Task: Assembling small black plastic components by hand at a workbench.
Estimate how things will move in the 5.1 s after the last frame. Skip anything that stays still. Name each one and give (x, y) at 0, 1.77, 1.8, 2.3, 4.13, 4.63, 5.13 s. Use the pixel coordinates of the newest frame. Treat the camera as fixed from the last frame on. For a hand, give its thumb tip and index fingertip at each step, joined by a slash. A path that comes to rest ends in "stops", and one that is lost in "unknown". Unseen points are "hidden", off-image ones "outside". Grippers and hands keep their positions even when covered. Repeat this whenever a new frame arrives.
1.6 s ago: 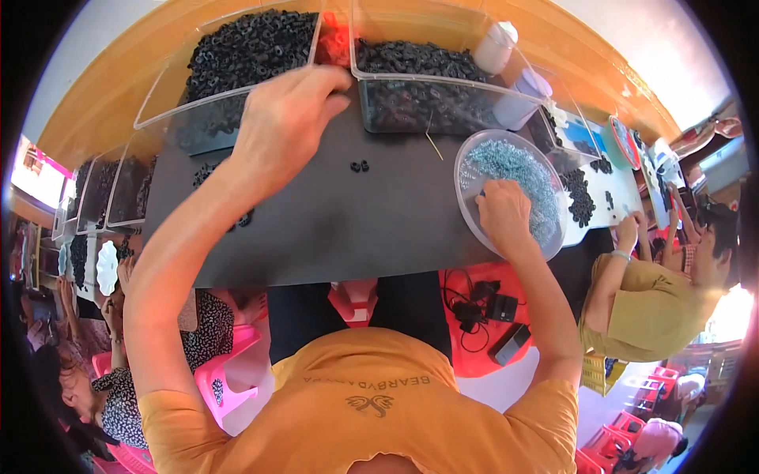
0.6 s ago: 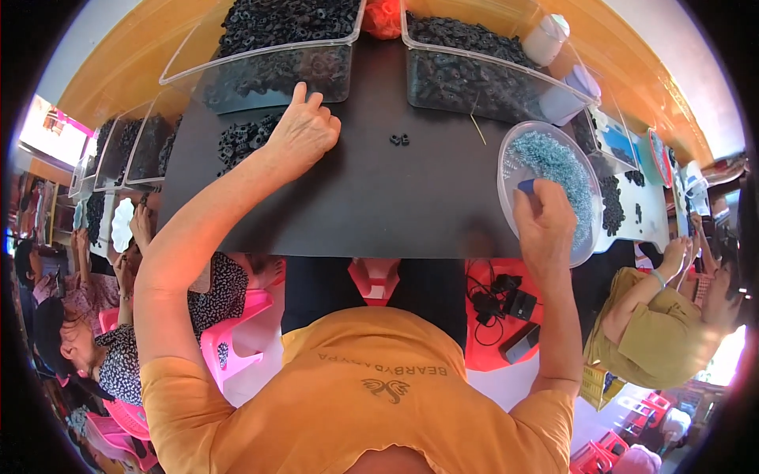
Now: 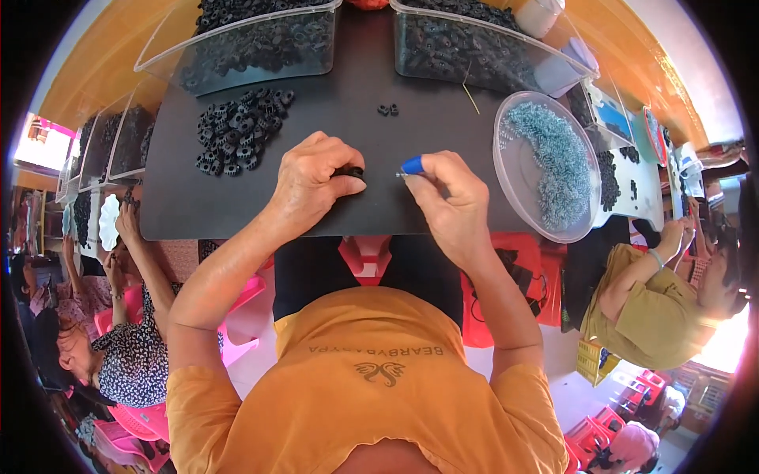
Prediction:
small black plastic insert: (394, 110) (394, 110) (394, 110) hidden hidden (367, 165) (360, 176)
right hand: (413, 181)/(416, 171) (400, 125)/(410, 113) (401, 124)/(410, 109) (413, 126)/(413, 121) (413, 143)/(421, 131) (379, 171)/(381, 153) (375, 176)/(380, 162)

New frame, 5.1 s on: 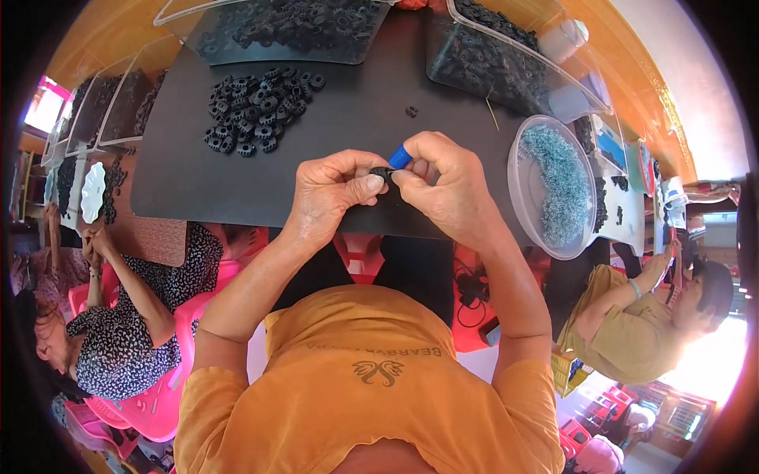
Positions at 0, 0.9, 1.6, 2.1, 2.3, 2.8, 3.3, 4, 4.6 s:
black plastic ring housing: (379, 175) (367, 164) hidden hidden hidden hidden hidden hidden hidden
left hand: (382, 178)/(384, 164) (366, 173)/(370, 160) (373, 194)/(377, 183) (395, 149)/(410, 138) (486, 26)/(511, 10) (336, 51)/(349, 37) (306, 83)/(318, 83) (503, 175)/(520, 159) (524, 167)/(523, 174)
right hand: (403, 176)/(410, 164) (407, 176)/(412, 162) (419, 169)/(424, 164) (533, 172)/(535, 161) (522, 162)/(523, 154) (528, 161)/(532, 158) (537, 181)/(539, 177) (539, 182)/(535, 171) (543, 183)/(546, 167)

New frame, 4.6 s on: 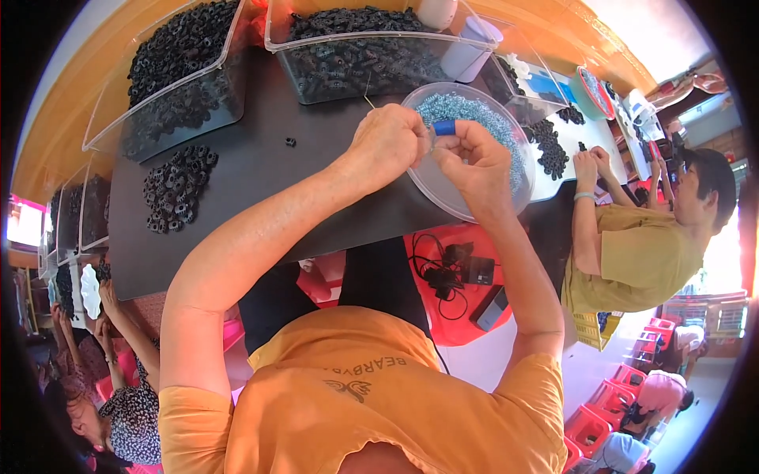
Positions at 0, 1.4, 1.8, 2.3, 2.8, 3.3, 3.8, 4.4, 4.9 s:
black plastic ring housing: hidden hidden hidden (257, 174) (273, 193) (285, 203) (272, 196) (280, 199) (271, 204)
tiny light-blue metal spring: hidden (352, 211) (351, 212) (330, 202) (302, 191) hidden hidden hidden hidden
left hand: (415, 146)/(418, 153) (216, 156)/(217, 154) (246, 167)/(252, 147) (252, 181)/(250, 163) (277, 200)/(277, 191) (287, 208)/(288, 201) (273, 200)/(276, 193) (281, 204)/(286, 197) (271, 208)/(273, 199)
right hand: (438, 153)/(436, 135) (363, 204)/(365, 192) (359, 205)/(361, 194) (337, 197)/(338, 185) (312, 184)/(316, 172) (298, 201)/(290, 190) (300, 147)/(294, 133) (311, 156)/(312, 146) (309, 158)/(306, 142)

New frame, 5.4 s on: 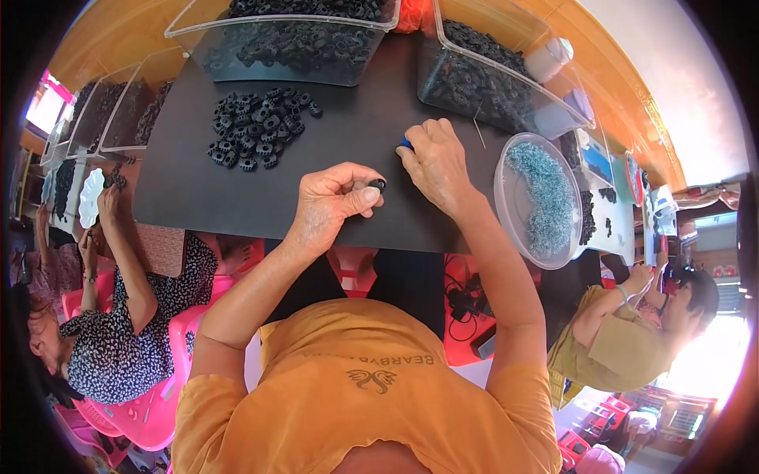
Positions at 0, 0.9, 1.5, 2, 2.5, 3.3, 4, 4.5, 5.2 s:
small black plastic insert: (402, 154) (408, 176) (400, 183) (393, 188) (391, 195) hidden hidden hidden hidden
left hand: (377, 192)/(379, 181) (381, 191)/(382, 179) (385, 198)/(386, 189) (383, 200)/(385, 190) (382, 201)/(385, 190) (379, 207)/(382, 197) (377, 208)/(382, 200) (362, 178)/(366, 170) (364, 197)/(373, 186)
right hand: (407, 152)/(413, 141) (411, 171)/(407, 165) (401, 188)/(401, 176) (397, 190)/(401, 182) (398, 196)/(402, 189) (392, 204)/(399, 199) (393, 207)/(399, 198) (419, 187)/(419, 180) (418, 190)/(416, 181)

